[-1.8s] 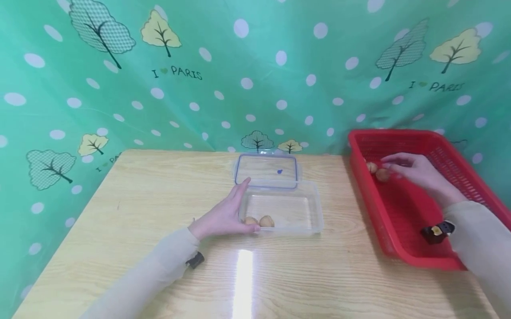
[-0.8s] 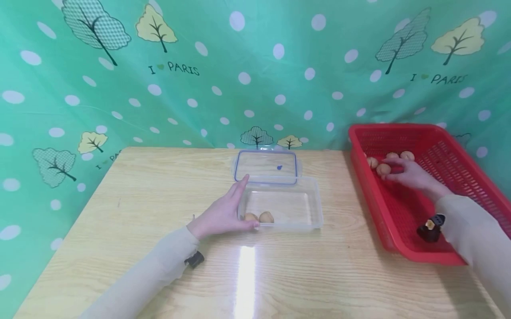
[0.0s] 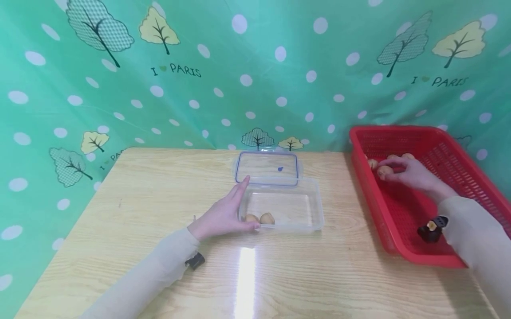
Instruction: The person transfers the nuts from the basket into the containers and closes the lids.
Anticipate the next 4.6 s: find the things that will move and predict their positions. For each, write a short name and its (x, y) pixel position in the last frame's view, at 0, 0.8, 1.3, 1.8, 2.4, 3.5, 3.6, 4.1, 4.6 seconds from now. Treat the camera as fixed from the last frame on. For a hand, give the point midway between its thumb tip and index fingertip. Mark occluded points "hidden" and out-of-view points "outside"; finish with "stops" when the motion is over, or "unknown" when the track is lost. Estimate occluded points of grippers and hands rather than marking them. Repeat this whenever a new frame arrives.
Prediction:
walnut: (385, 173) (384, 159) (381, 152) (376, 149) (360, 152) (334, 166) (331, 168) (310, 184) (296, 194)
right hand: (379, 171) (381, 156) (378, 149) (373, 147) (356, 149) (328, 164) (324, 166) (303, 184) (289, 196)

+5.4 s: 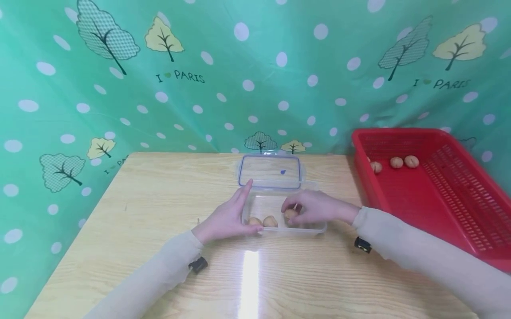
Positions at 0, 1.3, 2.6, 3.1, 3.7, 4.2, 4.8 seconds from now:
right hand: (284, 220) (286, 216) (318, 179) (349, 158) (375, 150) (377, 152) (374, 163)

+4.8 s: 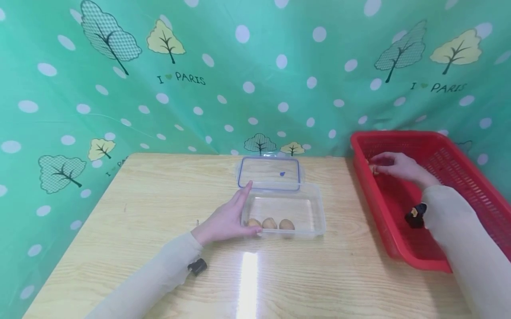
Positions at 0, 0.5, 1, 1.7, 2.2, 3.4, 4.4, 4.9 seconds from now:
walnut: (374, 169) (374, 169) (373, 169) (375, 160) (373, 155) (359, 148) (314, 170) (298, 194)
right hand: (373, 165) (372, 169) (372, 168) (375, 157) (373, 153) (359, 145) (312, 168) (296, 194)

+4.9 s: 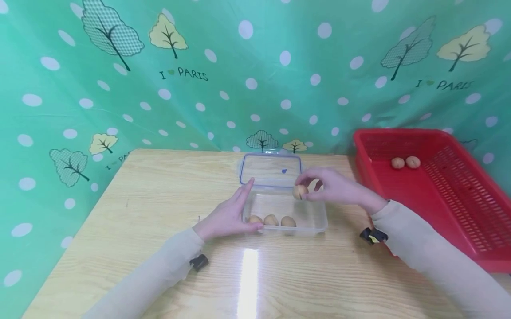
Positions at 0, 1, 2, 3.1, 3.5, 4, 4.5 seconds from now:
walnut: (300, 191) (299, 218) (303, 224) stops
right hand: (297, 192) (297, 218) (298, 211) (308, 187) (317, 173) (340, 164) (370, 163)

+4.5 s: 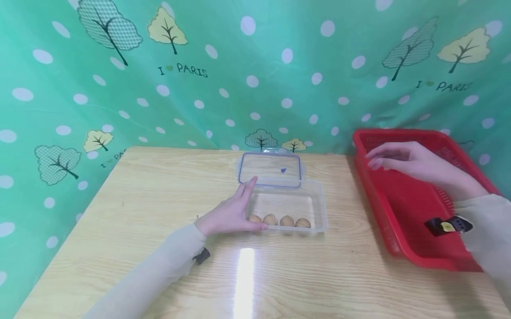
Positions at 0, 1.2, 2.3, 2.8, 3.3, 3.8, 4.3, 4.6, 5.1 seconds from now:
walnut: hidden hidden (405, 165) (399, 168) (398, 171) (395, 170) (393, 160) (392, 156) (379, 151)
right hand: (371, 163) (402, 162) (408, 162) (401, 168) (399, 171) (397, 170) (396, 160) (395, 154) (381, 150)

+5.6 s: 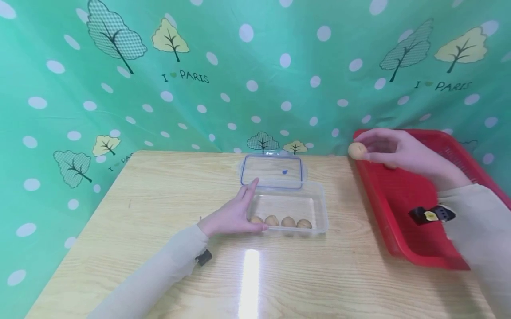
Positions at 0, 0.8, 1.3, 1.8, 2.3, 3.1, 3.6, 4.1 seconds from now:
walnut: (357, 151) (330, 159) (312, 171) (301, 189) (296, 203) (292, 210) (292, 211) (300, 218)
right hand: (358, 149) (330, 159) (313, 170) (300, 189) (293, 203) (291, 209) stops

